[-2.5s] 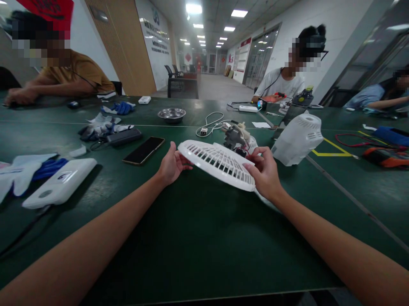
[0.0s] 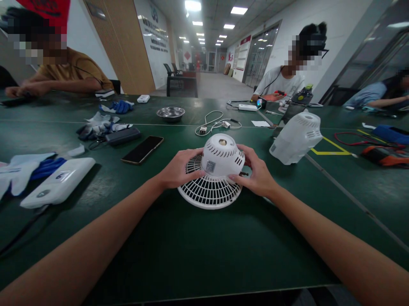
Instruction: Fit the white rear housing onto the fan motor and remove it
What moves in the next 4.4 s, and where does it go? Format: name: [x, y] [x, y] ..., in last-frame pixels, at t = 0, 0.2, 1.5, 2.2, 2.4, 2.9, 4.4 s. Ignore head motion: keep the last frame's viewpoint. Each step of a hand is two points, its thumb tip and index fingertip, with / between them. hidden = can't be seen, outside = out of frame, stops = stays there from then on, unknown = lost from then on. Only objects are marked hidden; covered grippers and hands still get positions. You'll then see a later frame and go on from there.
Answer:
left hand: [204, 170]/[206, 151] [210, 180]/[209, 158] [211, 179]/[210, 158] [210, 181]/[210, 157] [210, 181]/[211, 156] [217, 195]/[205, 137] [211, 171]/[206, 140]
right hand: [230, 176]/[234, 146] [231, 180]/[233, 147] [228, 179]/[229, 147] [225, 180]/[228, 147] [228, 180]/[229, 148] [233, 184]/[230, 146] [232, 176]/[235, 141]

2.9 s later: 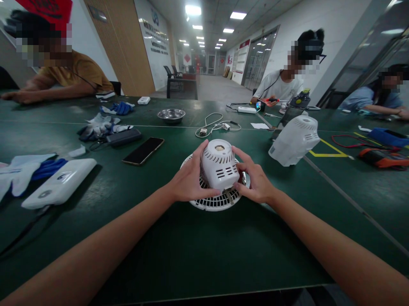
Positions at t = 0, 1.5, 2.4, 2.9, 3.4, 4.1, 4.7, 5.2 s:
white fan grille with motor: [215, 192] [215, 188] [215, 170] [217, 160] stops
white rear housing with QR label: [220, 164] [225, 159] [239, 145] [233, 159] [257, 147] [260, 153] hidden hidden
stack of white housings: [295, 141] [295, 141] [295, 141] [295, 141] [295, 141] [293, 139] [277, 132] [294, 130]
left hand: [217, 196]/[206, 140] [211, 172]/[207, 142] [178, 145]/[187, 145] [198, 159]/[197, 159] stops
right hand: [233, 185]/[230, 148] [232, 177]/[235, 143] [237, 164]/[247, 142] [238, 159]/[221, 165] [250, 157]/[263, 139] [282, 151]/[308, 139] [264, 146]/[290, 133] [282, 144]/[310, 132]

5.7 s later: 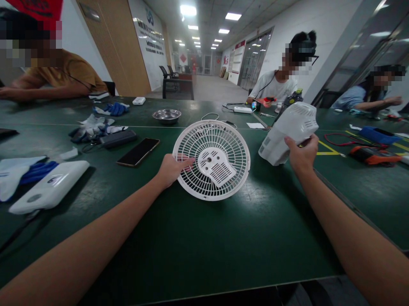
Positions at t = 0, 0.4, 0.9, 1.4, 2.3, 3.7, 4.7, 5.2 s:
white fan grille with motor: [212, 161] [211, 160] [212, 160] [212, 161] [214, 156] [207, 176] [206, 186] [207, 193]
white vented rear housing: hidden [303, 122] [267, 129] [246, 154] hidden [241, 147] [218, 159] [216, 161]
stack of white housings: [288, 133] [287, 137] [281, 140] stops
left hand: [195, 160]/[192, 161] [195, 160]/[193, 161] [195, 160]/[192, 160] [195, 160]/[192, 159] [191, 154]/[193, 155] [191, 156]/[191, 153] [195, 159]/[200, 155] [207, 180]/[205, 161]
right hand: [287, 138]/[303, 132] [290, 136]/[310, 126] [262, 149]/[285, 129] [239, 163]/[249, 155] [236, 160]/[231, 151] [241, 155]/[252, 143] [225, 178]/[229, 145] [223, 182]/[225, 146]

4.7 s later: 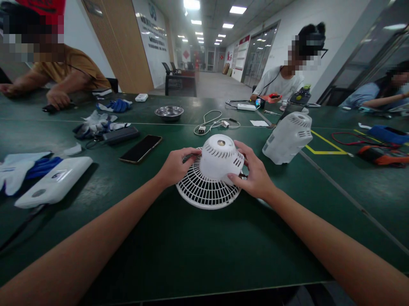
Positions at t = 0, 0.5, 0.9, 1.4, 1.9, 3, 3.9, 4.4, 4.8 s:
white fan grille with motor: [208, 184] [209, 191] [209, 190] [209, 191] [211, 191] [213, 192] [213, 190] [212, 178] [210, 178]
white vented rear housing: [221, 157] [219, 159] [219, 158] [218, 159] [219, 164] [219, 166] [222, 167] [227, 154] [231, 153]
left hand: [198, 157]/[203, 153] [209, 178]/[208, 159] [210, 179]/[209, 159] [210, 179]/[209, 157] [209, 178]/[210, 146] [211, 199]/[211, 145] [220, 199]/[216, 143] [188, 147]/[193, 142] [178, 141]/[189, 143]
right hand: [228, 176]/[233, 142] [226, 180]/[229, 143] [226, 180]/[229, 143] [226, 180]/[227, 144] [229, 187]/[231, 144] [229, 192]/[226, 151] [223, 175]/[222, 147] [241, 159]/[242, 135] [231, 176]/[243, 138]

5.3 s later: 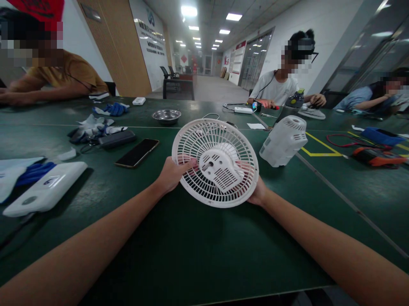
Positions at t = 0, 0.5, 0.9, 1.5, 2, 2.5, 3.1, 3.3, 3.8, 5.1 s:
white fan grille with motor: [215, 162] [212, 162] [203, 157] [204, 158] [205, 157] [205, 157] [205, 157] [205, 157] [205, 158] [207, 173]
white vented rear housing: [232, 162] [253, 148] [252, 153] [252, 153] hidden hidden hidden hidden hidden hidden
white vented rear housing: hidden hidden hidden hidden hidden [304, 121] [311, 119] [285, 122] [242, 152] [237, 147]
stack of white housings: [284, 141] [284, 141] [288, 137] [291, 132] [263, 134] [292, 136] [286, 142] stops
left hand: [196, 161]/[196, 161] [193, 160]/[192, 160] [187, 158]/[186, 157] [189, 157]/[186, 157] [190, 157]/[187, 157] [190, 158]/[186, 156] [190, 158]/[187, 157] [189, 158]/[186, 157] [189, 157]/[187, 157] [182, 150]/[191, 157]
right hand: [236, 160]/[219, 163] [247, 157]/[256, 140] [264, 149]/[273, 134] [274, 144]/[301, 137] [252, 151]/[272, 138] [282, 146]/[306, 136] [294, 139]/[325, 125] [274, 143]/[297, 127] [239, 160]/[249, 152] [226, 178]/[238, 154]

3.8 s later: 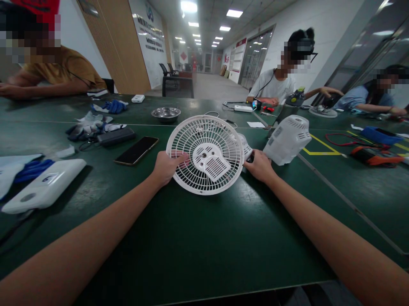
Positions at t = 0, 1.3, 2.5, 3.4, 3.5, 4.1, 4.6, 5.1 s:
white fan grille with motor: [205, 156] [207, 170] [205, 175] [204, 183] [205, 185] [205, 196] [205, 197] [211, 193]
white vented rear housing: [242, 150] [237, 145] [237, 143] [218, 155] [218, 156] [216, 161] [216, 163] [215, 165]
left hand: [189, 155]/[186, 154] [182, 147]/[191, 154] [189, 155]/[191, 157] [194, 159]/[195, 147] [199, 164]/[201, 151] [205, 182]/[206, 161] [204, 184]/[206, 159] [209, 193]/[205, 142]
right hand: [239, 158]/[249, 150] [225, 175]/[238, 151] [250, 146]/[252, 141] [223, 177]/[230, 143] [223, 177]/[230, 143] [221, 183]/[223, 145] [223, 185]/[225, 145] [225, 188]/[221, 150]

